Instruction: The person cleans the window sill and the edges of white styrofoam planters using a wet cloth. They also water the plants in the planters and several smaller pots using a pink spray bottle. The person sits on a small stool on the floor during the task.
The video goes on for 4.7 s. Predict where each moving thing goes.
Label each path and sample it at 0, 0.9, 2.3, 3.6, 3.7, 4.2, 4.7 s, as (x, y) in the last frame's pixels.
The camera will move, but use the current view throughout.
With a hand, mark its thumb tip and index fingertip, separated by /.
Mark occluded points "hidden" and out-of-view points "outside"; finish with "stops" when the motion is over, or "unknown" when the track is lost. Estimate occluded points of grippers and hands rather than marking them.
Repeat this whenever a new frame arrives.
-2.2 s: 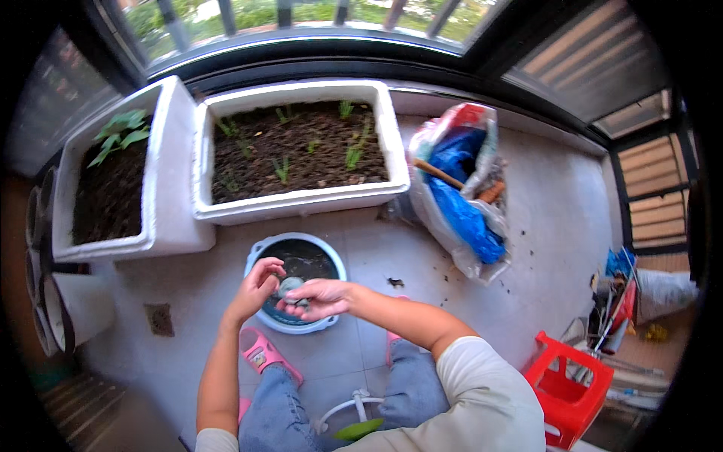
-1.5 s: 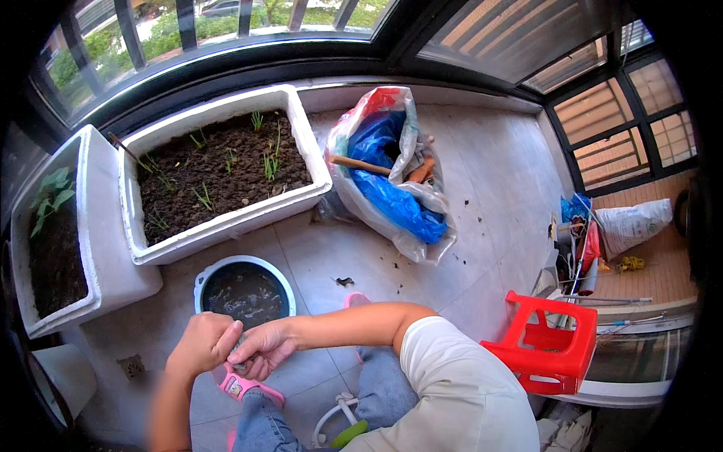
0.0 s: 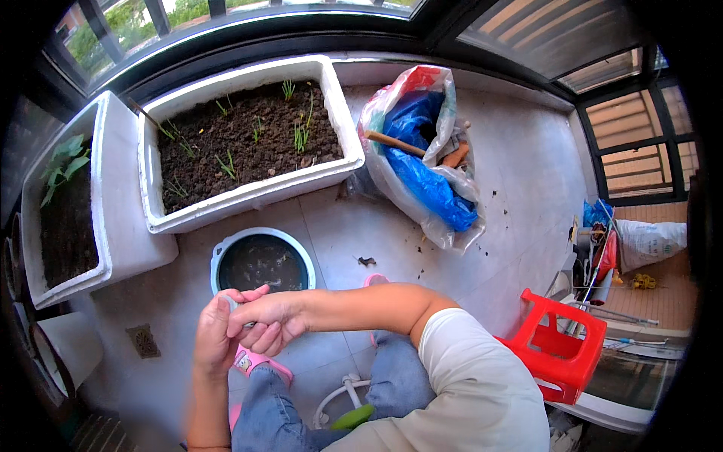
grey-green cloth: (233, 307) (254, 302) hidden (383, 273) (362, 278) (259, 239) (203, 226)
light blue water basin: (263, 269) (262, 279) (272, 273) (288, 241) stops
left hand: (222, 293)/(245, 299) (253, 298)/(246, 283) (214, 429)/(215, 425) (141, 371)/(140, 366) (137, 363)/(137, 359) (132, 361)/(127, 353) (145, 364)/(121, 341)
right hand: (228, 329)/(255, 321) (302, 297)/(290, 277) (307, 255)/(310, 257) (367, 255)/(366, 251) (353, 256)/(349, 253) (254, 218)/(242, 202) (192, 203)/(182, 176)

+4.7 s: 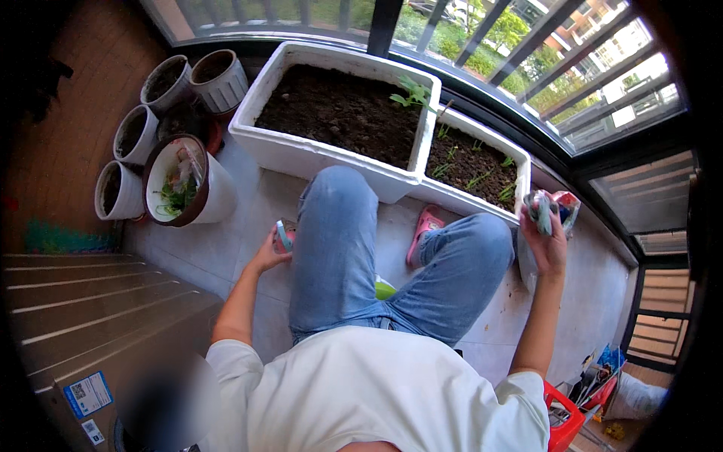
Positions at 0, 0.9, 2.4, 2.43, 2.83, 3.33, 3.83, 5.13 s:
pink spray bottle: (284, 237) (308, 151) (432, 203) (433, 201) (500, 161) (505, 149) (492, 129) (467, 60)
left hand: (288, 254)/(272, 223) (292, 99)/(291, 118) (244, 125)/(238, 122) (243, 125)/(236, 121) (260, 119)/(260, 112) (356, 126)/(361, 121) (364, 100)/(370, 95) (389, 91)/(392, 82)
right hand: (551, 208)/(541, 196) (368, 174)/(379, 101) (437, 186)/(431, 159) (438, 186)/(431, 157) (524, 144)/(525, 120) (508, 136)/(502, 121) (485, 121)/(476, 108) (470, 63)/(461, 47)

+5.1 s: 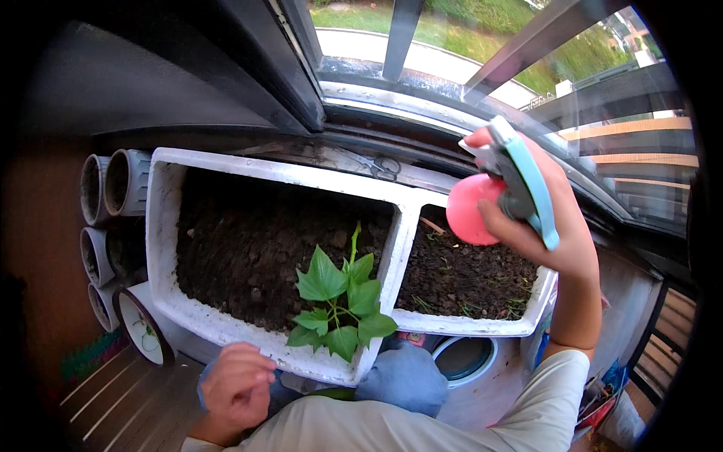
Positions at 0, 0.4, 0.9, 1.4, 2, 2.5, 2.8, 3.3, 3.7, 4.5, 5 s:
grey-green cloth: hidden hidden (418, 165) (397, 167) (553, 200) (555, 196) (549, 195) (542, 195) (403, 166) hidden hidden
pink spray bottle: (483, 203) (339, 439) (185, 380) (176, 352) (180, 346) (182, 345) (181, 342) (187, 343) (197, 353) (201, 359) (207, 379)
metal scissors: (375, 166) (375, 166) (375, 166) (377, 164) (527, 179) (528, 180) (524, 181) (520, 179) hidden hidden hidden
long wooden stick: (258, 149) (258, 149) (258, 149) (258, 149) (258, 149) (258, 149) (258, 149) (258, 149) (258, 149) (252, 149) (228, 149)
left hand: (266, 377)/(262, 375) (374, 449)/(315, 374) (183, 411)/(129, 353) (159, 374)/(122, 331) (166, 362)/(129, 322) (171, 357)/(132, 319) (170, 355)/(131, 317) (177, 360)/(136, 318) (196, 376)/(146, 330) (222, 387)/(162, 336) (244, 387)/(178, 352)
right hand: (490, 205)/(476, 146) outside (408, 171)/(418, 164) (393, 167)/(395, 158) (545, 191)/(548, 181) (546, 187)/(546, 177) (541, 187)/(539, 178) (538, 191)/(546, 179) (392, 170)/(383, 162) (284, 151)/(270, 143) (259, 139)/(252, 131)

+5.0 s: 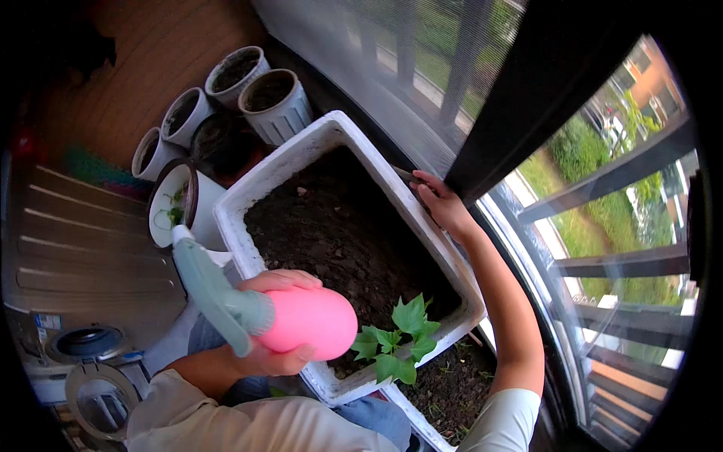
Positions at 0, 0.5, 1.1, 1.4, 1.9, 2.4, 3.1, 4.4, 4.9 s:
grey-green cloth: hidden hidden (406, 118) hidden hidden outside outside hidden (250, 334)
pink spray bottle: (291, 322) (272, 339) (177, 339) (174, 366) (277, 342) (313, 360) (294, 392) (251, 430) outside
long wooden stick: (404, 175) (342, 107) (214, 104) outside hidden outside outside hidden hidden
left hand: (316, 350)/(290, 283) (295, 381)/(282, 322) (193, 371)/(178, 316) (175, 379)/(172, 335) (277, 354)/(273, 304) (324, 388)/(323, 328) (297, 417)/(295, 370) (267, 443)/(290, 418) (248, 348)/(251, 317)
right hand: (420, 186)/(415, 174) (383, 101)/(383, 98) (387, 13)/(382, 12) unknown

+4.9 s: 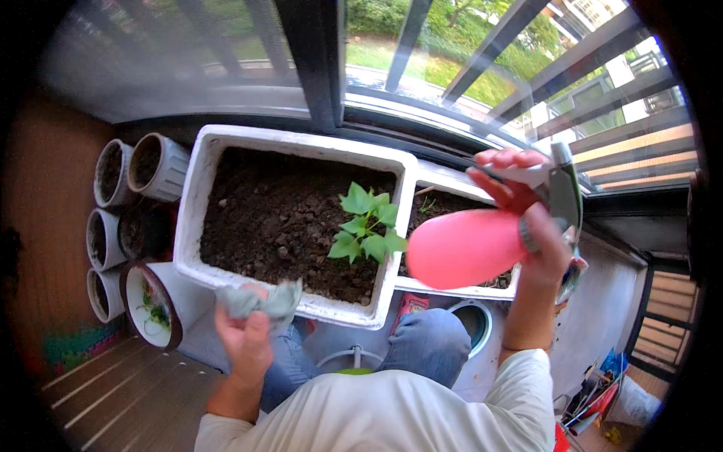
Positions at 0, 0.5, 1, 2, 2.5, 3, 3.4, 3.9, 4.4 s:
grey-green cloth: (260, 302) (316, 283) (312, 277) (310, 288) (316, 286) (313, 294) (319, 298) (311, 327) (155, 291)
pink spray bottle: (477, 245) (491, 165) (462, 163) (478, 168) (437, 149) (401, 127) (403, 125) (508, 187) (468, 395)
left hand: (266, 311)/(251, 291) (302, 281)/(293, 262) (299, 279)/(281, 267) (295, 288)/(271, 281) (307, 293)/(281, 283) (298, 306)/(278, 296) (311, 313)/(296, 297) (314, 343)/(310, 319) (181, 292)/(177, 284)
right hand: (525, 214)/(510, 151) (473, 148)/(454, 132) (431, 151)/(426, 149) (446, 176)/(442, 170) (404, 151)/(398, 146) (364, 138)/(361, 132) (372, 144)/(360, 134) (526, 142)/(517, 104) (507, 403)/(535, 350)

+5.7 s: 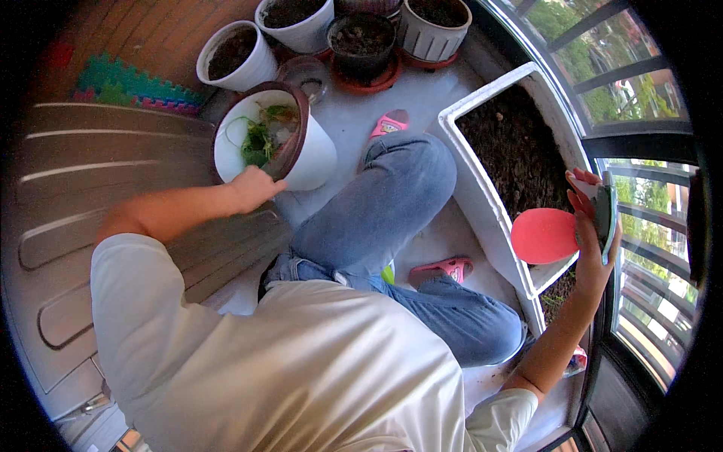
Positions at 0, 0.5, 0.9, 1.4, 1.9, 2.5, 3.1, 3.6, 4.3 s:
grey-green cloth: hidden hidden (318, 106) (385, 42) (386, 46) (419, 56) (423, 52) (406, 38) (396, 20)
pink spray bottle: (552, 234) (554, 241) (566, 250) (502, 75) (450, 66) (449, 76) (453, 73) (474, 69) (477, 14)
left hand: (264, 192)/(277, 184) (270, 187)/(284, 175) (315, 120)/(317, 109) (416, 35)/(414, 36) (397, 34)/(397, 36) (431, 56)/(430, 55) (430, 50)/(430, 48) (413, 34)/(411, 33) (404, 18)/(403, 17)
right hand: (584, 213)/(593, 176) (577, 224)/(588, 190) (596, 229)/(612, 195) (533, 41)/(535, 32) (477, 47)/(484, 49) (473, 57)/(473, 60) (489, 67)/(490, 73) (476, 37)/(474, 38) outside

